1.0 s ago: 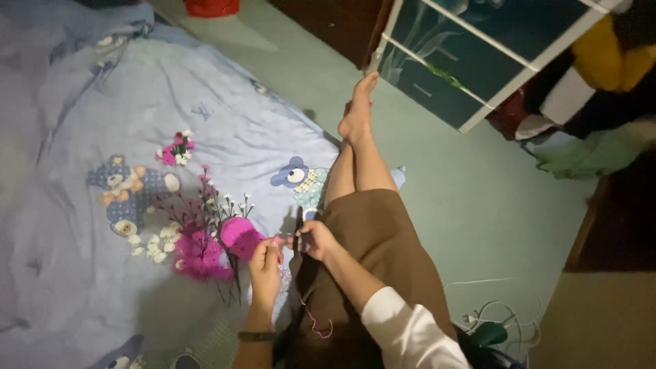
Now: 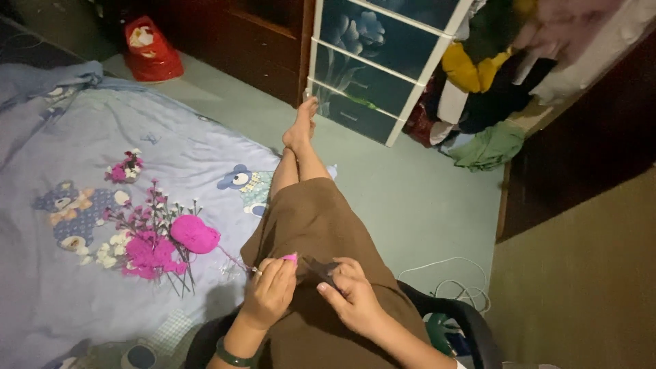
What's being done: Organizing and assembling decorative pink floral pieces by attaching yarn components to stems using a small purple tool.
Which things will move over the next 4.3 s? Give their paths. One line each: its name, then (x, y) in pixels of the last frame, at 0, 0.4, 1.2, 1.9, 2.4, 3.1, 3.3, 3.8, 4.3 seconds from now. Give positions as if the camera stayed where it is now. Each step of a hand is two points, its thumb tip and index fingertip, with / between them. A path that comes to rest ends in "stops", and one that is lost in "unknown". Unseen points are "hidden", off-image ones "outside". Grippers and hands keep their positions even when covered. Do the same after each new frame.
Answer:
dark pliers: (324, 273) (319, 274) (315, 282) (315, 280) (319, 277) (320, 273) (322, 271) (320, 274) (327, 276)
small pink yarn flower piece on wire: (290, 257) (288, 261) (289, 266) (290, 263) (297, 255) (297, 252) (301, 249) (299, 253) (302, 270)
left hand: (295, 262)/(293, 260) (293, 262)/(292, 263) (296, 264)/(293, 269) (299, 261)/(296, 264) (303, 256)/(300, 260) (302, 252)/(301, 256) (303, 250)/(303, 253) (295, 258)/(298, 256) (297, 269)/(301, 276)
right hand: (321, 285)/(341, 299) (317, 289)/(335, 301) (312, 296)/(337, 307) (313, 295)/(335, 309) (316, 291)/(339, 307) (316, 286)/(335, 303) (319, 283)/(334, 303) (317, 284)/(344, 299) (326, 287)/(351, 297)

